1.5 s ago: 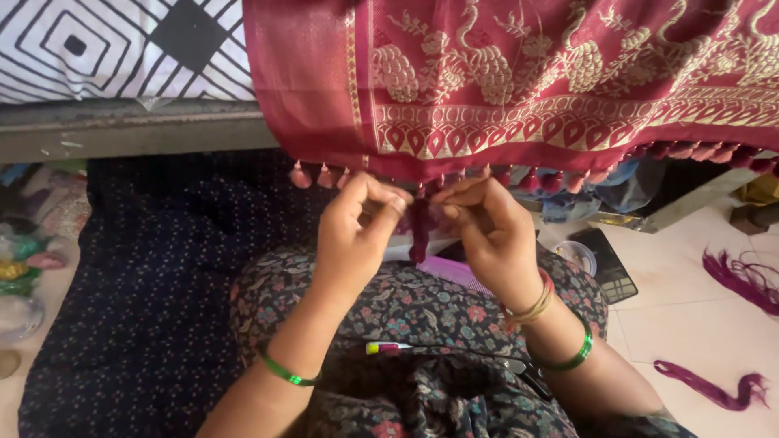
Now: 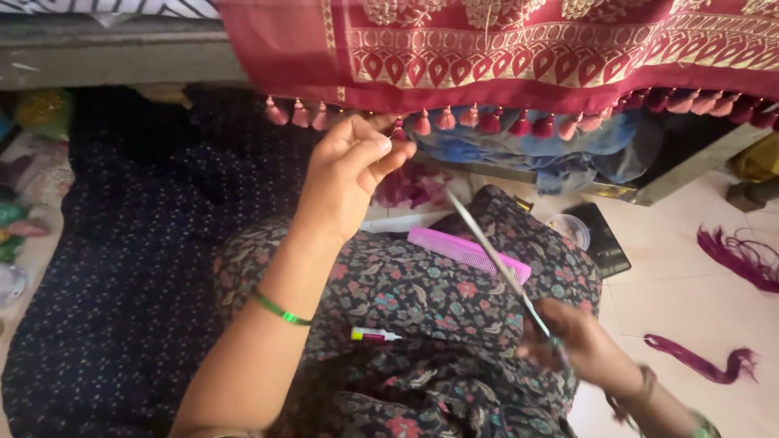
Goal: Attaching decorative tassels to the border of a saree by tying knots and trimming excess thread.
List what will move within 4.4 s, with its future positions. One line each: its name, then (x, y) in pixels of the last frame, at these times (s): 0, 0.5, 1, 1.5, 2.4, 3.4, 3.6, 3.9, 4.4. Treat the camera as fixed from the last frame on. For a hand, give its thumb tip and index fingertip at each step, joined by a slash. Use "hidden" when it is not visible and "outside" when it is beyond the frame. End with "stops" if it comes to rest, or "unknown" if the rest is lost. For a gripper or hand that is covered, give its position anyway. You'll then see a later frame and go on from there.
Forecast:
black-handled metal scissors: (511, 282) (471, 217) (542, 186) (484, 149) (483, 157) (484, 327) stops
maroon thread bundle with needle: hidden hidden (401, 169) (407, 178) (406, 179) (340, 274) (340, 280) (359, 249) (534, 204)
left hand: (382, 142)/(376, 145) (368, 141)/(365, 143) (412, 134)/(419, 139) (413, 143)/(423, 143) (412, 145)/(417, 146) (332, 291)/(342, 295) (330, 294)/(339, 296) (325, 246)/(336, 243) (375, 88)/(440, 101)
right hand: (524, 355)/(528, 341) (493, 280)/(510, 280) (555, 254)/(577, 221) (514, 218)/(540, 163) (513, 224)/(540, 184) (439, 267)/(433, 260) (368, 266)/(358, 255) (388, 250)/(381, 242) (556, 195)/(555, 186)

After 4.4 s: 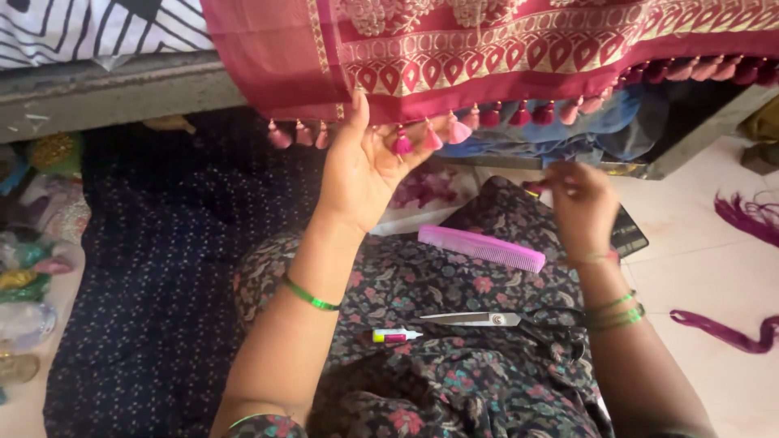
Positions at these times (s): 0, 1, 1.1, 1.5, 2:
maroon thread bundle with needle: (534, 187) (616, 245) (614, 242) (609, 236) (639, 233)
left hand: (357, 86)/(425, 93) (435, 131)/(430, 112) (404, 113)/(421, 105) (328, 88)/(410, 94) (394, 135)/(418, 120)
right hand: (556, 177)/(554, 167) (653, 220)/(649, 219) (649, 220)/(645, 217) (656, 221)/(653, 219) (681, 229)/(678, 224)

